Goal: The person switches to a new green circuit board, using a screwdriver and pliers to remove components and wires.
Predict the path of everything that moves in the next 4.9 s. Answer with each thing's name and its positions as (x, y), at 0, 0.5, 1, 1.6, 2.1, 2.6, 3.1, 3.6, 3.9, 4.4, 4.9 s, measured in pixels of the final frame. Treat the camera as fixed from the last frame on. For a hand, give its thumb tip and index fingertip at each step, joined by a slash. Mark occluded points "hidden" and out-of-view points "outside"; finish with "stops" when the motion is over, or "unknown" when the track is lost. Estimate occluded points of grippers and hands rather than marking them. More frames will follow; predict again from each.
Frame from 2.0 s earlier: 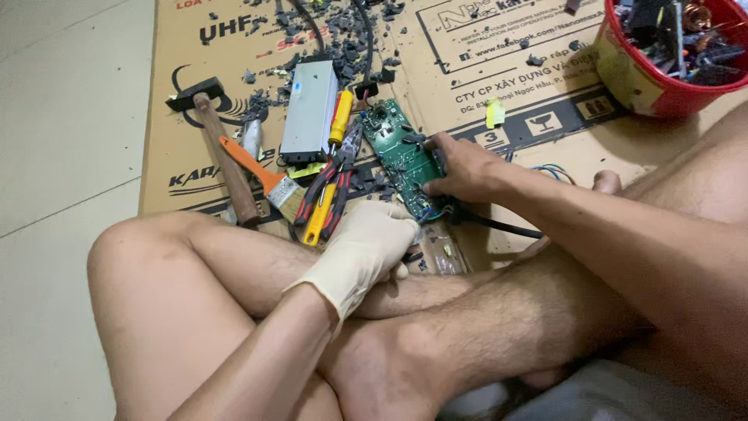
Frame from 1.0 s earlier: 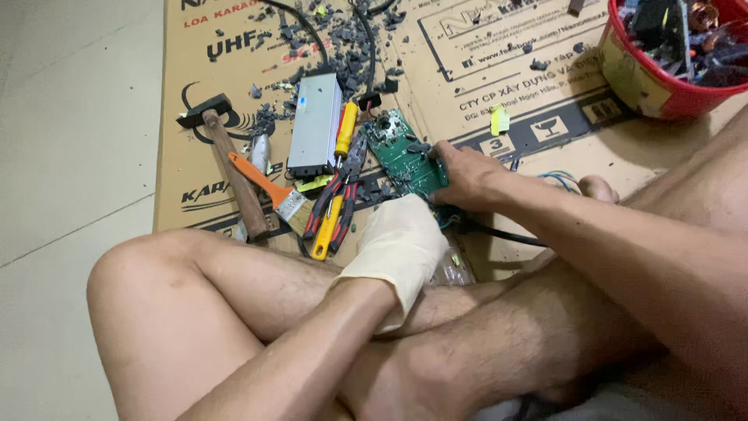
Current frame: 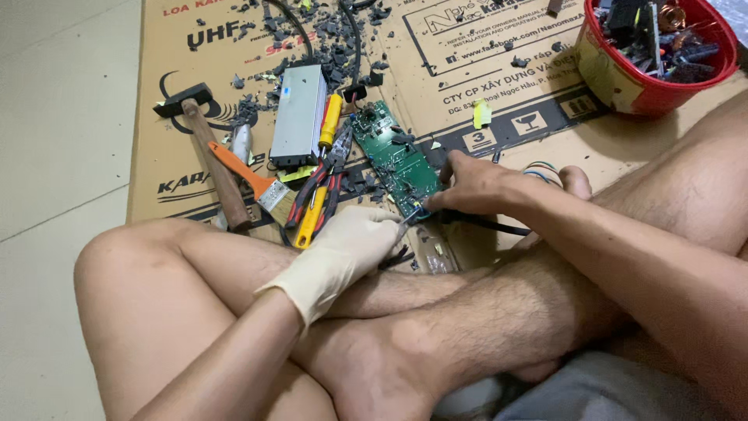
small orange-handled cutting pliers: (401, 227) (401, 226) hidden hidden hidden hidden hidden hidden (391, 225) (389, 230) (386, 235)
left hand: (391, 236)/(404, 224) (395, 228)/(407, 225) (396, 220)/(410, 234) (418, 216)/(413, 220) (404, 215)/(412, 230) (397, 230)/(392, 236) (400, 234)/(397, 239) (408, 222)/(412, 230) (399, 218)/(401, 234) (404, 225)/(410, 236) (396, 223)/(397, 235)
right hand: (424, 207)/(444, 185) (437, 206)/(441, 186) (437, 211)/(443, 183) (435, 212)/(442, 188) (437, 207)/(442, 183) (437, 208)/(441, 182) (439, 206)/(442, 182) (438, 211)/(439, 189) (438, 211)/(441, 185) (441, 209)/(445, 183) (448, 227)/(439, 203)

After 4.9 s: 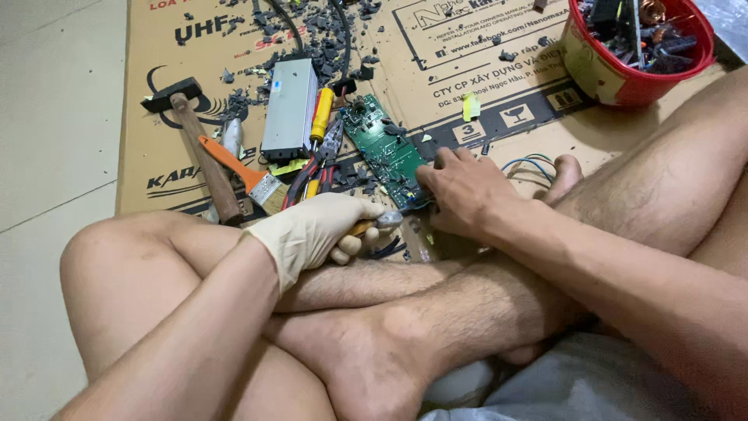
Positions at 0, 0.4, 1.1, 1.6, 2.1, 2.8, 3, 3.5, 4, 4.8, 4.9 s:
green circuit board: (386, 152) (386, 149) (386, 144) (387, 141) (392, 146) stops
small orange-handled cutting pliers: (379, 222) (399, 223) (403, 216) (399, 216) (389, 214) (392, 214) (393, 214) (394, 214) hidden hidden hidden
left hand: (389, 210)/(389, 223) (398, 221)/(404, 217) (403, 220)/(402, 228) (396, 219)/(402, 216) (384, 208)/(396, 213) (404, 214)/(411, 222) (401, 221)/(403, 227) (392, 205)/(403, 216) (412, 225)/(414, 226) (415, 212)/(416, 218) (410, 214)/(410, 220)
right hand: (440, 216)/(432, 192) (432, 190)/(430, 181) (430, 188)/(429, 185) (424, 188)/(429, 185) (428, 204)/(436, 198) (426, 204)/(444, 178) (430, 199)/(446, 174) stops

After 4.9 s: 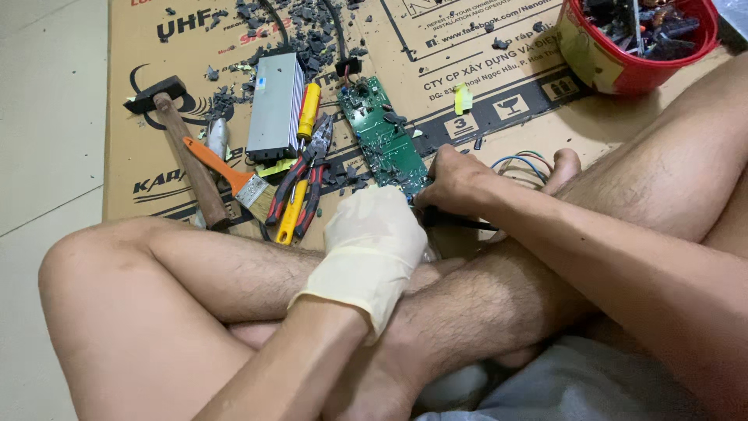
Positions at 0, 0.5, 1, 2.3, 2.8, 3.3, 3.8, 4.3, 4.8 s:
left hand: (396, 217)/(398, 221) (407, 235)/(410, 239) (384, 212)/(386, 218) (395, 205)/(394, 212) (383, 206)/(391, 215) (388, 194)/(384, 208) (396, 210)/(395, 214) (375, 197)/(372, 209) (389, 188)/(387, 202)

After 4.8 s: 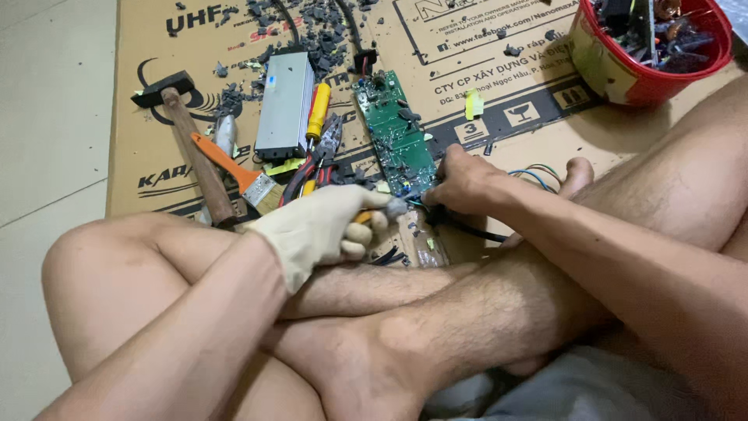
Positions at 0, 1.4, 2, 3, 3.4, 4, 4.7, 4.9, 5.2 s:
left hand: (399, 193)/(396, 207) (375, 206)/(383, 201) (384, 194)/(396, 189) (372, 213)/(377, 204) (376, 215)/(383, 207) (393, 206)/(395, 204) (388, 223)/(393, 230) (388, 216)/(391, 222) (387, 208)/(383, 216)
right hand: (422, 202)/(441, 181) (427, 184)/(430, 171) (426, 176)/(432, 159) (408, 198)/(435, 168) (414, 199)/(436, 164) stops

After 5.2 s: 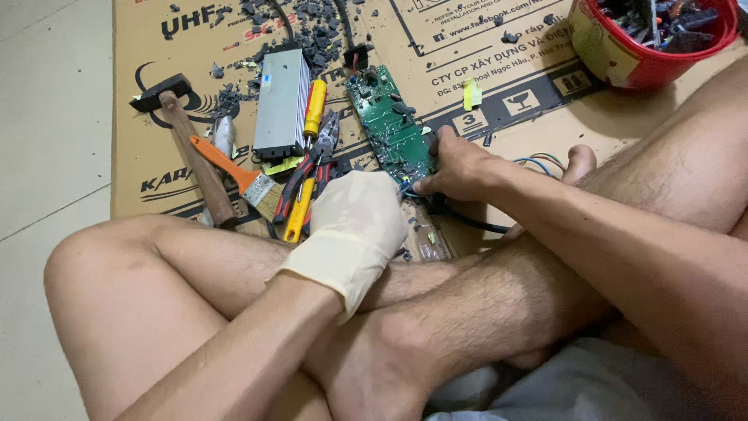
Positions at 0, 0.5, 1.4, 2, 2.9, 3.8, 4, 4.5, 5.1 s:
left hand: (386, 203)/(383, 211) (378, 192)/(380, 199) (419, 214)/(422, 222) (398, 211)/(404, 214) (405, 201)/(394, 212) (399, 218)/(388, 228) (402, 224)/(390, 234) (405, 222)/(394, 232) (411, 226)/(399, 237)
right hand: (418, 191)/(436, 155) (417, 193)/(435, 154) (422, 190)/(434, 154) (417, 188)/(433, 156) (412, 169)/(428, 170) (404, 175)/(429, 179) stops

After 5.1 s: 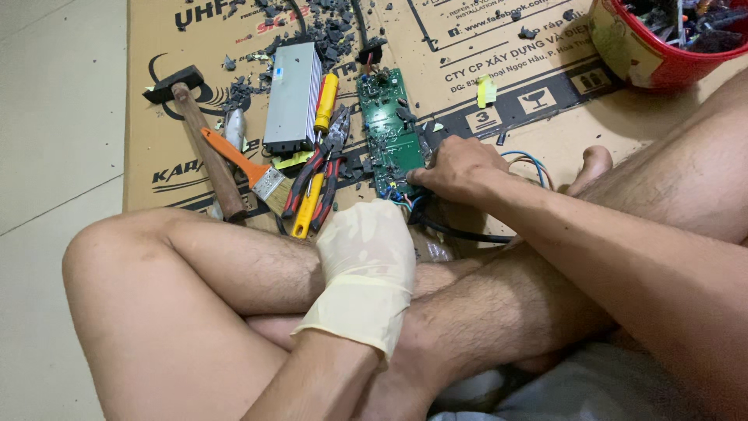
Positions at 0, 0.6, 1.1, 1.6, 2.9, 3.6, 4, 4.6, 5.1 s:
green circuit board: (393, 132) (399, 124) (397, 118) (393, 121) (399, 119) (398, 121) (399, 120) (386, 119) (387, 117)
left hand: (418, 223)/(405, 233) (402, 191)/(392, 204) (379, 198)/(374, 210) (370, 206)/(373, 213) (373, 195)/(377, 206) (376, 207)/(379, 216) (363, 200)/(375, 191) (363, 208)/(379, 191) (353, 212)/(373, 182)
right hand: (411, 174)/(434, 180) (409, 171)/(427, 173) (406, 175)/(424, 177) (406, 175)/(422, 177) (407, 175)/(423, 175) (408, 172)/(422, 171) (408, 173)/(425, 170) (390, 173)/(401, 173) (391, 182)/(396, 182)

